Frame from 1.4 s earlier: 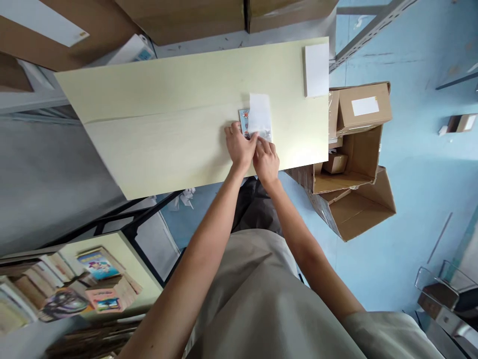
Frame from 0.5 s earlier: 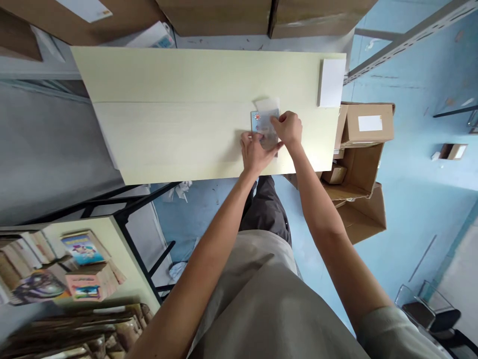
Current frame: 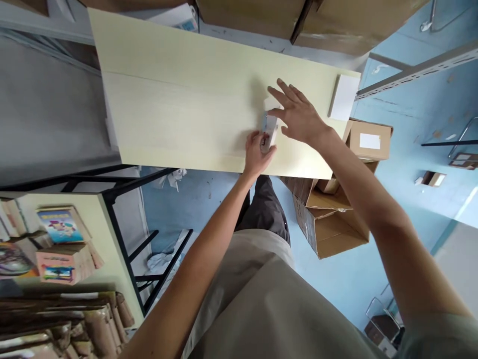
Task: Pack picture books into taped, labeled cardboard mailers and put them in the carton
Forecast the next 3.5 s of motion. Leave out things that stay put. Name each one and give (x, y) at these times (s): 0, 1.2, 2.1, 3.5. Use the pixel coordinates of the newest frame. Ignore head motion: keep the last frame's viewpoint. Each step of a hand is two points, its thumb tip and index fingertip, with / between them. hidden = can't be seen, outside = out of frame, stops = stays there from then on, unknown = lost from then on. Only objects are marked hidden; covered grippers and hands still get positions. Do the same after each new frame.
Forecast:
pink picture book in translucent foam wrap: (269, 130) (252, 127) stops
left hand: (274, 145)/(268, 136) (228, 143)/(232, 132) (295, 24)/outside outside
right hand: (272, 128)/(266, 119) (229, 126)/(231, 105) (274, 56)/outside unknown

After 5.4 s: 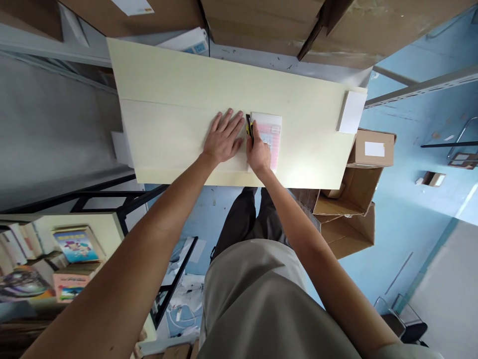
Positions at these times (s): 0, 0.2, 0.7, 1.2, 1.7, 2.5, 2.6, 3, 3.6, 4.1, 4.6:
yellow and black utility knife: (249, 130) (249, 132) (249, 143) (250, 154) (251, 165) (250, 178) (250, 179) (250, 184) (276, 139) hidden hidden
left hand: (245, 139)/(247, 117) (246, 139)/(247, 116) (247, 139)/(247, 116) (247, 139)/(247, 118) (247, 142)/(249, 120) (250, 143)/(249, 124) (251, 143)/(248, 122) (252, 144)/(251, 123) (249, 131)/(240, 96) unknown
right hand: (248, 136)/(253, 121) (246, 137)/(253, 124) (247, 150)/(254, 137) (249, 161)/(255, 147) (248, 171)/(256, 158) (251, 185)/(256, 169) (251, 186)/(256, 169) (253, 194)/(254, 178) (268, 156)/(279, 136) unknown

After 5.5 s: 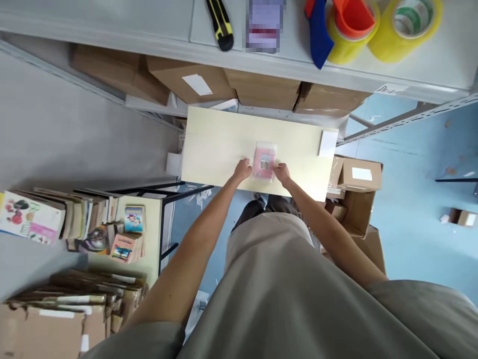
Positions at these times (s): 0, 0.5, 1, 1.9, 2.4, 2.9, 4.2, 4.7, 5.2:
pink picture book in translucent foam wrap: (264, 163) (268, 160) (277, 155) (190, 132) (166, 133) (171, 136) (196, 138) (201, 131) (203, 130)
left hand: (249, 168)/(252, 162) (264, 170)/(266, 167) unknown
right hand: (273, 167)/(276, 163) (272, 163)/(273, 164) (275, 156)/(285, 157) (194, 141)/(211, 134) (165, 130)/(192, 147) (160, 129)/(193, 148) (201, 138)/(209, 138) (202, 134)/(216, 128) (185, 161)/(195, 148)

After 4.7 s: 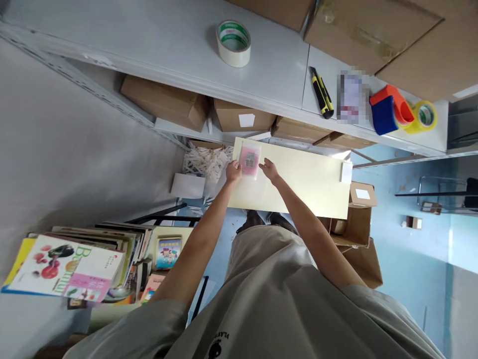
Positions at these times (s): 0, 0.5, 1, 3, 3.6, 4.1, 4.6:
brown cardboard mailer box: hidden hidden outside outside (300, 236) (312, 198) (311, 182)
left hand: (243, 165)/(243, 164) (236, 198)/(234, 196) (192, 339)/(186, 336) outside/(180, 328) (256, 228)/(251, 221) (274, 192)/(269, 182) (278, 184)/(277, 186)
right hand: (255, 164)/(261, 157) (247, 189)/(249, 176) (205, 277)/(200, 257) (257, 277)/(255, 255) (317, 212)/(314, 201) (324, 194)/(321, 190) (326, 183)/(318, 177)

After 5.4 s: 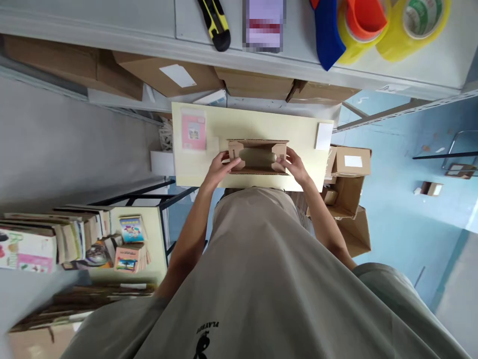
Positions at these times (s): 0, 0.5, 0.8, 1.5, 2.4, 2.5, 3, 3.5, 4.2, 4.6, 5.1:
orange and blue tape dispenser: (347, 25) (347, 25) (347, 25) (347, 25) (347, 25) (347, 25) (347, 25) (347, 25) (347, 25) (337, 10) (303, 89)
left hand: (239, 157)/(234, 153) (239, 160)/(230, 152) (240, 160)/(236, 142) (243, 166)/(238, 139) (241, 153)/(238, 145) (241, 151)/(237, 144) (242, 149)/(237, 141) (240, 148)/(235, 144) (242, 125)/(241, 121) (329, 42)/(324, 36) (281, 126)/(277, 121)

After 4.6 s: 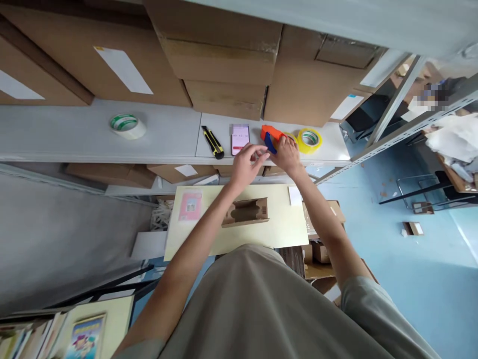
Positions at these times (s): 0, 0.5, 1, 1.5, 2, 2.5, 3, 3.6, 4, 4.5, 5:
brown cardboard mailer box: (246, 211) (246, 211) (246, 211) (212, 208) (216, 209) (230, 212) (235, 211) (235, 211) (235, 210) (242, 208) (244, 211)
orange and blue tape dispenser: (274, 139) (266, 170) (247, 200) (241, 212) (231, 216) (235, 211) (237, 212) (237, 216) (236, 218) (240, 216) (256, 214)
left hand: (268, 153)/(266, 151) (256, 190)/(254, 187) (240, 212)/(238, 208) (215, 206)/(222, 206) (219, 209)/(220, 216) (224, 209)/(220, 218) (229, 210)/(228, 216) (241, 229)/(231, 207) (242, 227)/(235, 201) (242, 218)/(237, 212) (240, 224)/(235, 216)
right hand: (261, 146)/(274, 138) (260, 181)/(264, 176) (241, 212)/(250, 207) (235, 227)/(248, 216) (220, 223)/(242, 221) (221, 218)/(245, 217) (226, 218)/(243, 217) (225, 222)/(242, 220) (224, 226)/(243, 222) (225, 224)/(246, 218) (247, 221)/(261, 219)

